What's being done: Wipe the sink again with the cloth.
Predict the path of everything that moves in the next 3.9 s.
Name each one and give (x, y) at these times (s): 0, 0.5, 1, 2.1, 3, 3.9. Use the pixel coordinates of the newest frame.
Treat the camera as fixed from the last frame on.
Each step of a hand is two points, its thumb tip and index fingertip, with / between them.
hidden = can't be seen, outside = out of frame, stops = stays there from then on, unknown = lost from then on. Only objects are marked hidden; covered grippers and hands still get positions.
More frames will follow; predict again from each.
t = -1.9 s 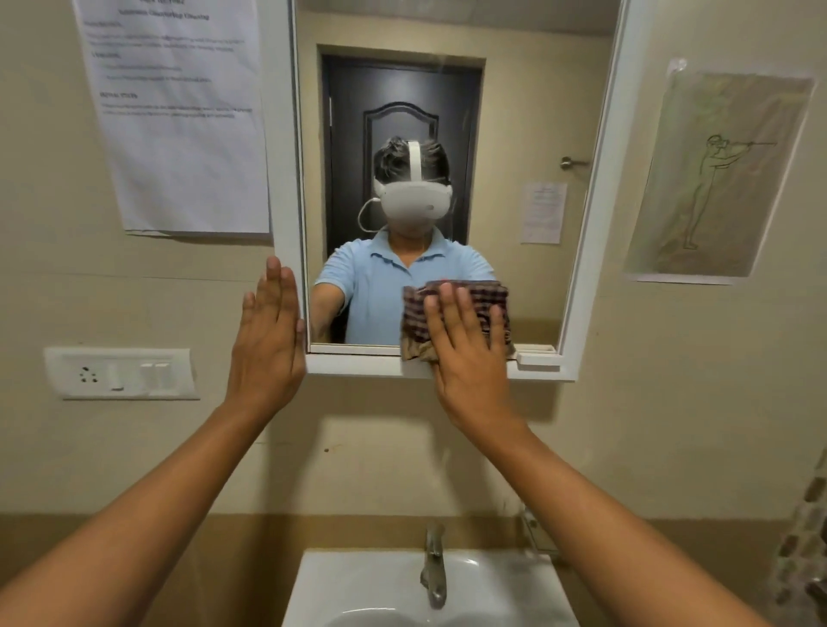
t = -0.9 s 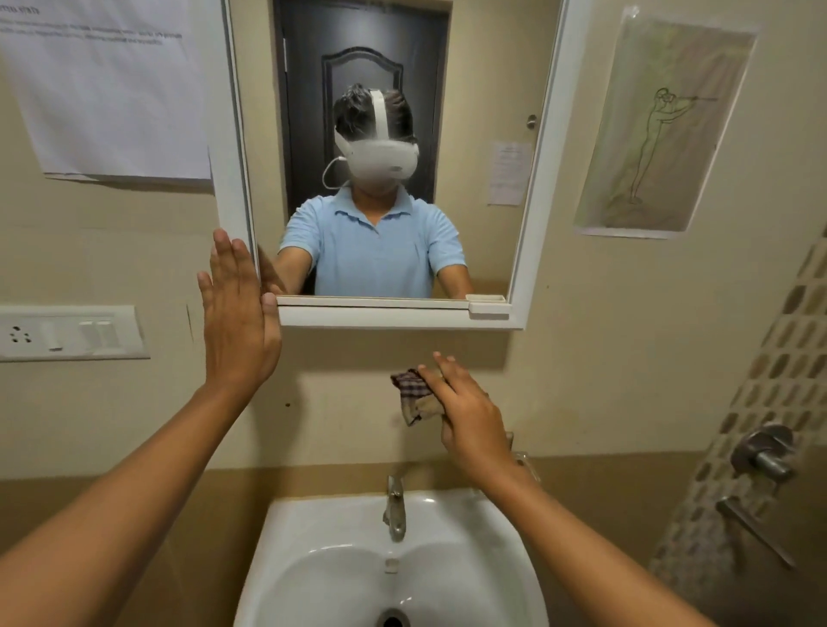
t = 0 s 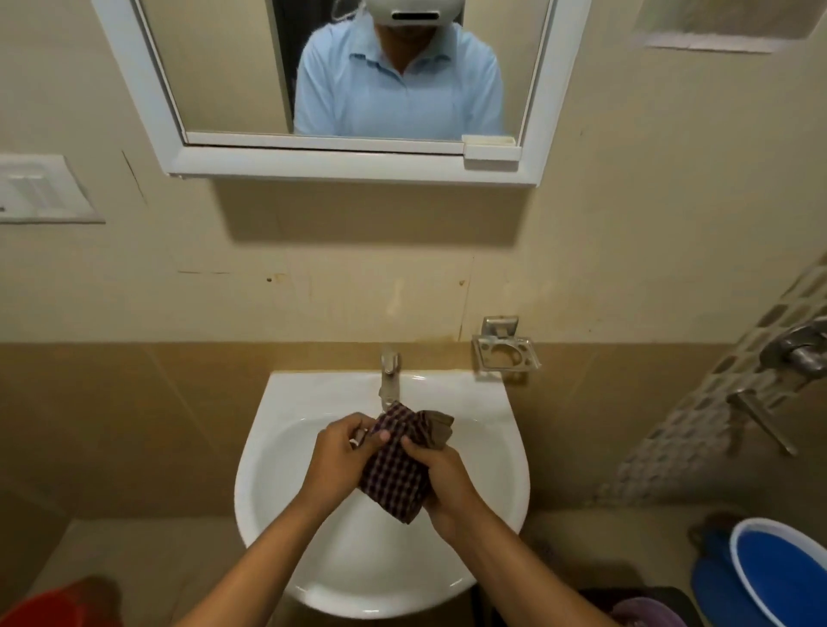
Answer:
dark checkered cloth: (402, 459) (457, 398) (426, 400) (477, 386) (385, 418) (289, 394)
left hand: (387, 429)/(385, 436) (371, 410)/(367, 410) (326, 408)/(308, 399) (314, 431)/(297, 400) (291, 416)/(276, 399) (253, 429)/(254, 412)
right hand: (399, 440)/(395, 431) (448, 397)/(450, 395) (420, 429)/(420, 400) (475, 399)/(486, 386) (366, 443)/(366, 408) (258, 410)/(275, 389)

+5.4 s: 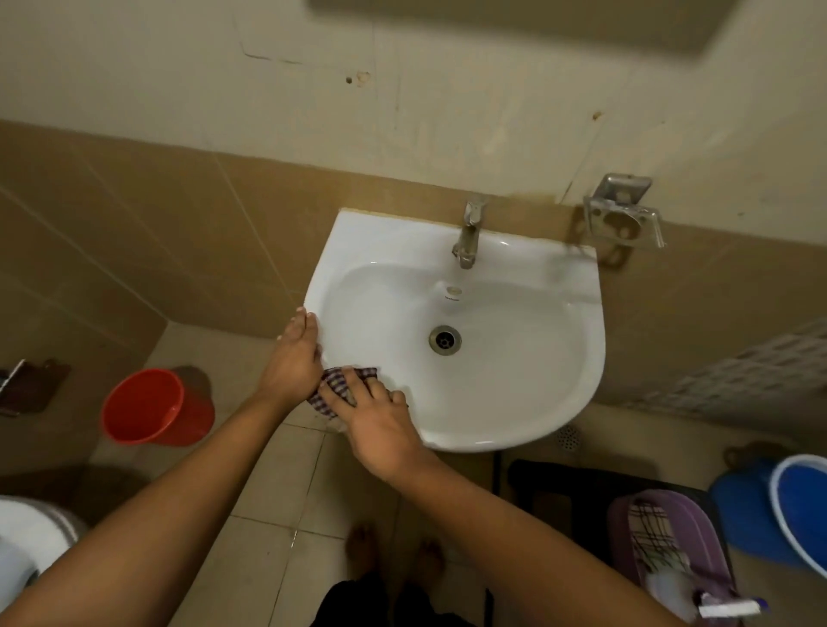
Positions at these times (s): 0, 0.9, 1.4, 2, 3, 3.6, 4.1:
dark checkered cloth: (344, 390) (542, 421) (584, 324) (558, 273) (540, 351) (407, 390) (367, 299)
left hand: (312, 345)/(307, 312) (326, 372)/(332, 345) (330, 362)/(327, 332) (325, 356)/(321, 316) (322, 338)/(322, 303) (318, 333)/(322, 293) (327, 320)/(327, 287)
right hand: (350, 422)/(326, 379) (504, 424)/(514, 409) (569, 347)/(565, 319) (544, 299)/(536, 267) (518, 375)/(520, 343) (378, 394)/(388, 377) (339, 287)/(374, 283)

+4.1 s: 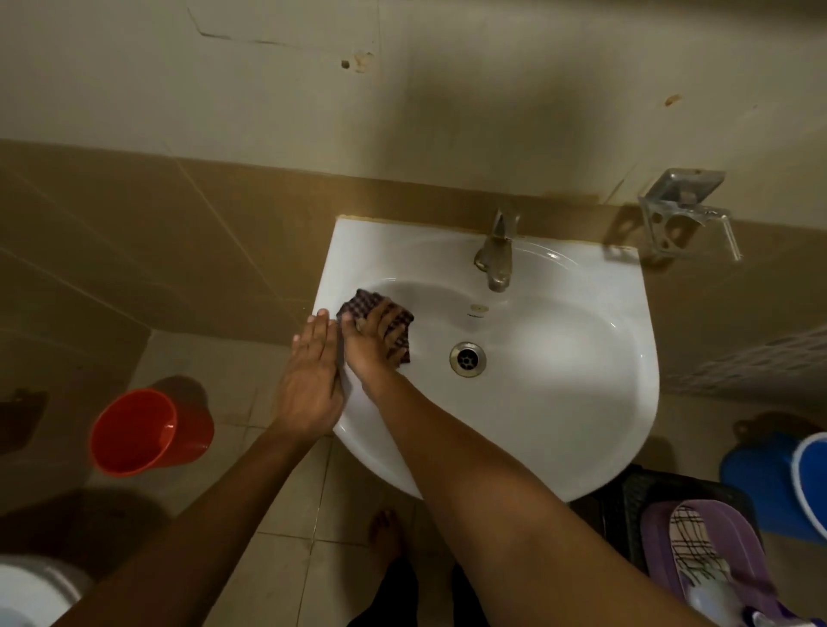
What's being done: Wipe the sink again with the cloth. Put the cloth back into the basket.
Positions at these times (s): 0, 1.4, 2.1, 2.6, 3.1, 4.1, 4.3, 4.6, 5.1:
dark checkered cloth: (377, 323) (505, 308) (395, 309) (436, 349) (520, 404) outside outside outside outside
left hand: (337, 365)/(332, 319) (337, 367)/(328, 322) (342, 366)/(329, 323) (419, 320)/(436, 334) (520, 365)/(521, 354) outside outside outside (823, 580)/outside
right hand: (345, 315)/(384, 303) (530, 298)/(499, 299) (403, 301)/(398, 302) (444, 346)/(438, 325) (517, 412)/(523, 383) outside outside outside outside

